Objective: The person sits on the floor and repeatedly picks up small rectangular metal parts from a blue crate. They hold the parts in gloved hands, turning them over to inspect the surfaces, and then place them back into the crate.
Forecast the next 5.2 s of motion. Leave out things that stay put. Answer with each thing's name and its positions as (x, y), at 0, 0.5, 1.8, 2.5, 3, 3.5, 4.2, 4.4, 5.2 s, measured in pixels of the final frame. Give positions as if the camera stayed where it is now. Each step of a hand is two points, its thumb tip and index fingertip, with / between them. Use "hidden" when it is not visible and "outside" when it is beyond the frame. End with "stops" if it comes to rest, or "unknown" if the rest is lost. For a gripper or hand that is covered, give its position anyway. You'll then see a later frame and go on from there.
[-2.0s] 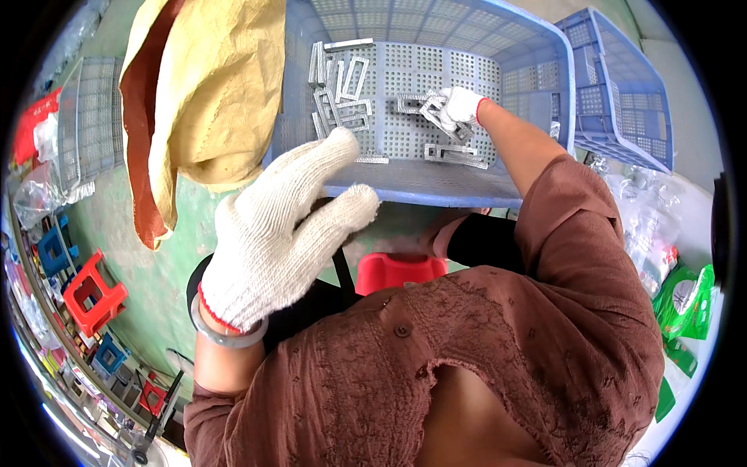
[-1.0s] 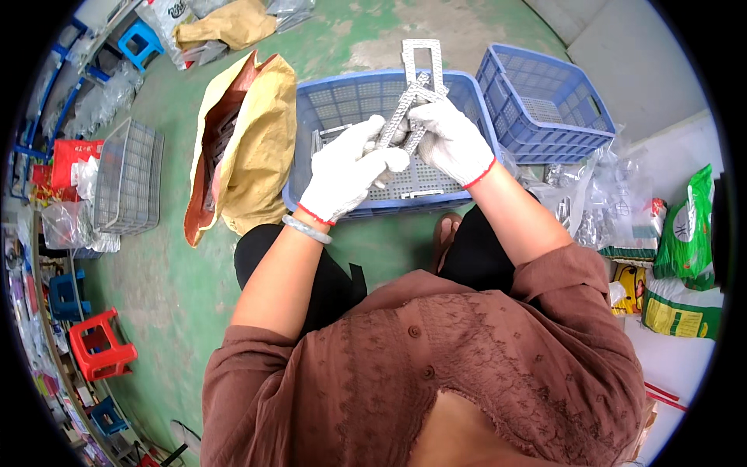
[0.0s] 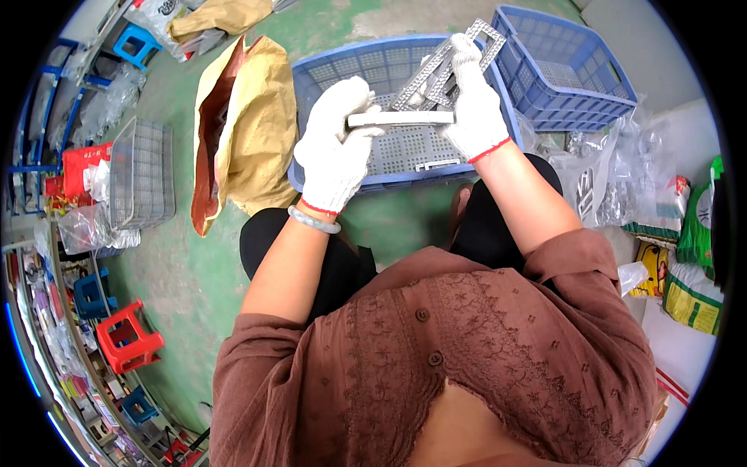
rectangular metal frame: (400, 119) (404, 118) (404, 125) (243, 69) hidden hidden hidden hidden hidden
rectangular metal frame: (423, 79) (429, 75) (434, 71) (439, 70) (419, 74) (385, 90) (385, 97) (379, 96) (373, 101)
rectangular metal frame: (467, 61) (474, 57) (479, 58) (475, 56) (457, 55) (416, 69) (434, 79) stops
left hand: (365, 127)/(354, 82) (374, 126)/(373, 100) (389, 136)/(368, 89) (237, 93)/(226, 77) (253, 74)/(224, 64) (410, 131)/(391, 96) (382, 123)/(359, 73) (353, 119)/(337, 70) (371, 115)/(333, 65)
right hand: (461, 46)/(444, 48) (466, 43)/(449, 49) (432, 82)/(461, 34) (478, 35)/(463, 40) (449, 50)/(436, 43) (411, 85)/(392, 76) (408, 99)/(387, 75) (410, 97)/(388, 69) (413, 106)/(396, 80)

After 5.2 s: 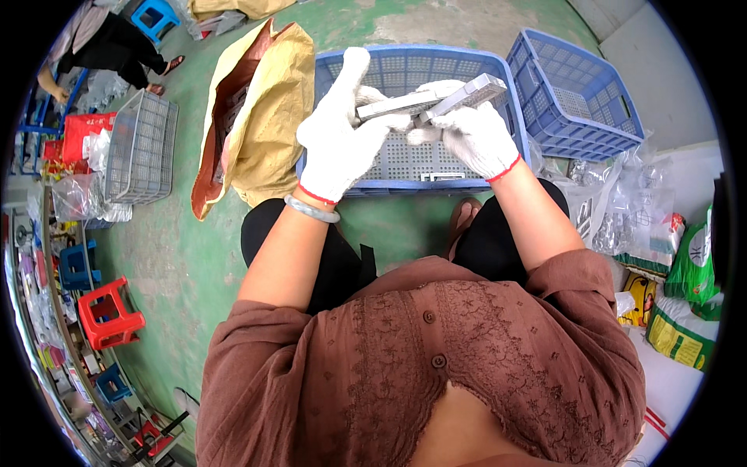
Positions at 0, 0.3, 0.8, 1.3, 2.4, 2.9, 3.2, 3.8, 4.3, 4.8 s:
rectangular metal frame: (399, 105) (403, 108) (413, 99) (404, 93) hidden hidden hidden hidden hidden hidden
rectangular metal frame: (463, 98) (470, 102) (476, 109) (472, 113) (459, 84) (442, 102) (420, 98) (423, 100) (422, 101) (416, 106)
left hand: (396, 119)/(364, 63) (398, 138)/(381, 98) (385, 114)/(382, 88) (385, 117)/(367, 72) (408, 121)/(391, 90) (398, 121)/(399, 100) (372, 115)/(374, 92) (383, 119)/(384, 97) (394, 119)/(393, 104) (378, 118)/(385, 96)
right hand: (438, 116)/(424, 88) (452, 117)/(435, 86) (460, 116)/(433, 65) (457, 118)/(438, 51) (443, 95)/(420, 70) (420, 115)/(401, 84) (434, 107)/(417, 80) (441, 106)/(424, 86) (440, 103)/(419, 90) (435, 124)/(424, 94)

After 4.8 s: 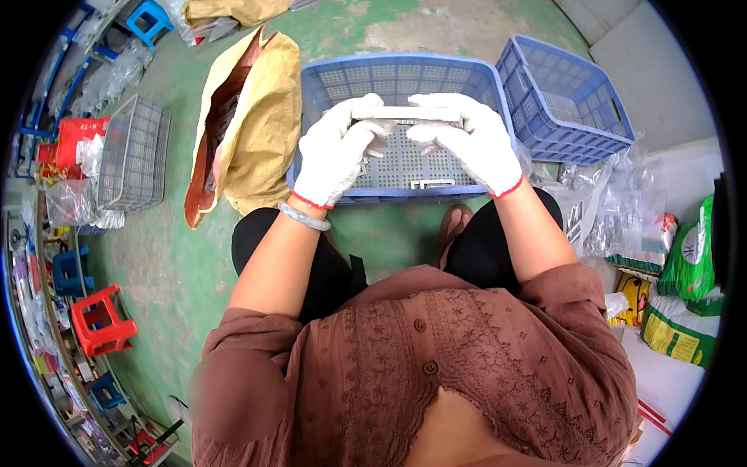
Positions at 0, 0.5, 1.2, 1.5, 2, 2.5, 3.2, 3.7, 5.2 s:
rectangular metal frame: (406, 114) (452, 103) (573, 224) hidden hidden hidden hidden hidden hidden
rectangular metal frame: (432, 183) (432, 183) (432, 183) (432, 183) (432, 183) (432, 183) (430, 186) (431, 186) (470, 86)
left hand: (369, 127)/(376, 104) (397, 129)/(388, 111) (384, 150)/(374, 132) (352, 129)/(336, 115) (354, 160)/(337, 134) (337, 169)/(331, 144) (361, 168)/(345, 144) (359, 172)/(345, 145) (425, 176)/(432, 168)
right hand: (425, 132)/(414, 103) (466, 107)/(455, 108) (565, 225)/(566, 221) (580, 212)/(589, 207) (470, 134)/(465, 119) (447, 199)/(446, 189) (444, 201)/(445, 193) (446, 197)/(444, 196) (489, 75)/(474, 67)

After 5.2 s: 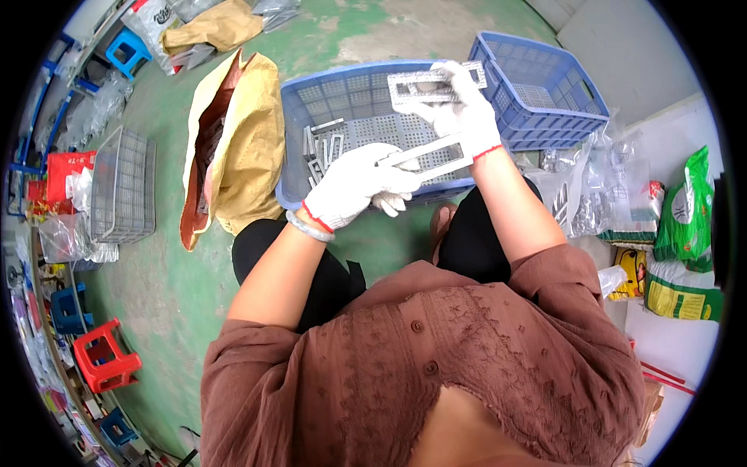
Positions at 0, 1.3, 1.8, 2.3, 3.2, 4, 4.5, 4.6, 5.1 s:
rectangular metal frame: (425, 161) (448, 71) (576, 203) hidden hidden hidden hidden hidden hidden
rectangular metal frame: (437, 85) (400, 88) (417, 68) (431, 63) (406, 111) (414, 122) (407, 134) stops
rectangular metal frame: (439, 79) hidden hidden hidden (406, 81) (413, 85) stops
left hand: (405, 174)/(411, 168) (428, 69)/(425, 73) (581, 206)/(564, 200) (594, 157)/(581, 138) (387, 136)/(369, 109) (386, 141)/(381, 109) (396, 159)/(374, 111) (387, 160)/(355, 104) (377, 163)/(355, 96)
right hand: (454, 73)/(440, 68) (402, 70)/(386, 82) (436, 57)/(424, 46) (450, 54)/(436, 43) (453, 71)/(423, 66) (441, 76)/(418, 72) (439, 79)/(409, 76) (442, 76)/(411, 75) (441, 79)/(426, 77)

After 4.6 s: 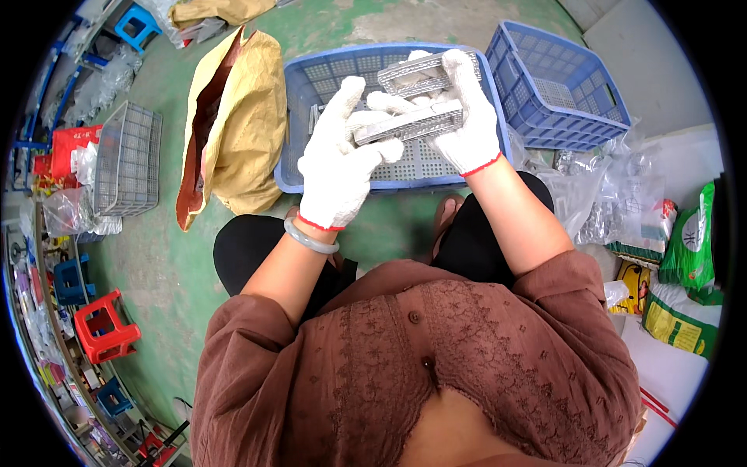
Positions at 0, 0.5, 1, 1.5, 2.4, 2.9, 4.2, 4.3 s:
rectangular metal frame: (409, 124) (413, 127) (413, 132) (379, 110) hidden hidden hidden hidden
rectangular metal frame: (427, 74) (425, 76) (422, 78) (409, 78) (399, 86) (382, 96) (337, 91) (317, 82)
left hand: (388, 151)/(358, 87) (376, 154)/(357, 79) (374, 148)/(361, 83) (352, 132)/(322, 79) (382, 117)/(377, 91) (337, 117)/(335, 87) (325, 102)/(339, 89) (296, 91)/(314, 79)
right hand: (457, 64)/(422, 59) (456, 67)/(438, 62) (446, 67)/(430, 62) (432, 66)/(418, 65) (430, 67)/(392, 70) (412, 95)/(382, 77) (412, 109)/(404, 66) (414, 107)/(406, 68)

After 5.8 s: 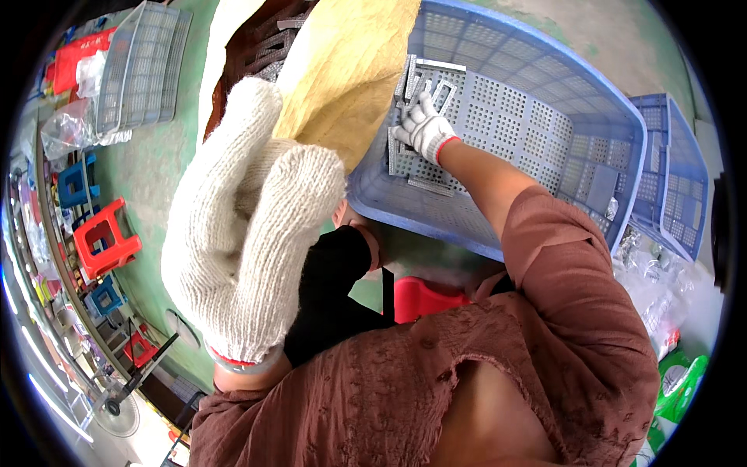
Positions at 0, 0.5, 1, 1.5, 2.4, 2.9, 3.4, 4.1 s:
rectangular metal frame: hidden hidden hidden hidden (440, 128) (565, 151) (637, 236) (600, 283)
bunch of rectangular metal frames: (411, 138) (411, 138) (421, 143) (421, 144) (474, 149) (556, 200) (593, 266) (652, 363)
left hand: (286, 166)/(248, 99) (290, 157)/(258, 92) (302, 151)/(277, 93) (311, 149)/(283, 90) (382, 197)/(339, 98) (577, 224)/(555, 183) (589, 306)/(619, 161) (556, 298)/(598, 144)
right hand: (414, 141)/(398, 131) (433, 159)/(427, 118) (428, 167)/(438, 132) (430, 164)/(438, 141) (468, 162)/(468, 147) (550, 199)/(546, 163) (582, 256)/(593, 218) (634, 353)/(658, 267)

